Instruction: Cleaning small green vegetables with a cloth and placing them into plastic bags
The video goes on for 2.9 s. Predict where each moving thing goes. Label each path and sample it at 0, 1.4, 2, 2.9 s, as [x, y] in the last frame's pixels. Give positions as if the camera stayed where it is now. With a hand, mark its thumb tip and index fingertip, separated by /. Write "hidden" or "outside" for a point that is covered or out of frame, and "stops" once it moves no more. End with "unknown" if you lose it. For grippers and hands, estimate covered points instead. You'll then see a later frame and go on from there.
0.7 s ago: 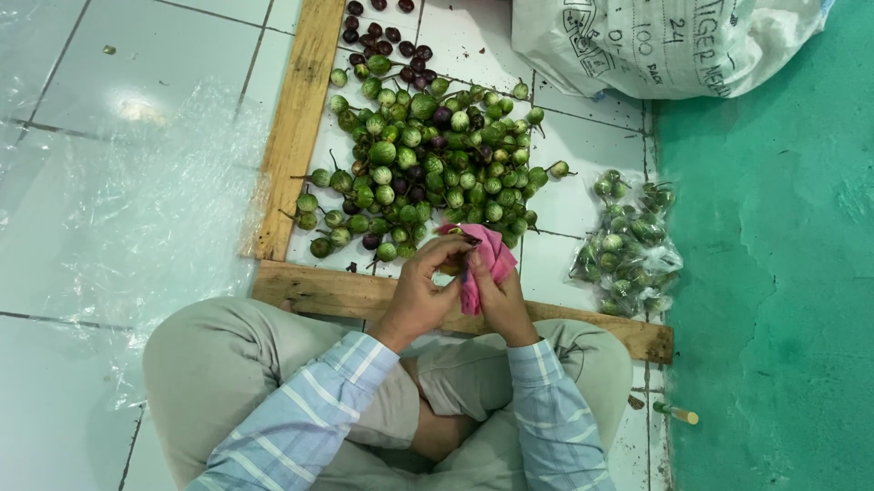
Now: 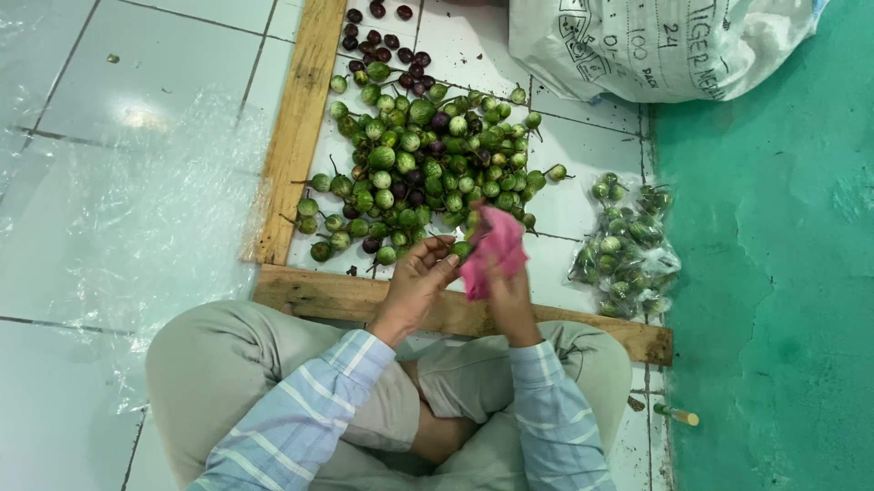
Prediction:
pink cloth: [494, 250] [530, 244] [492, 260] [503, 258]
left hand: [456, 256]/[453, 237] [464, 273]/[462, 247] [473, 280]/[475, 249] [455, 256]/[463, 247]
right hand: [482, 246]/[473, 241] [541, 238]/[528, 249] [469, 255]/[464, 239] [496, 247]/[483, 247]

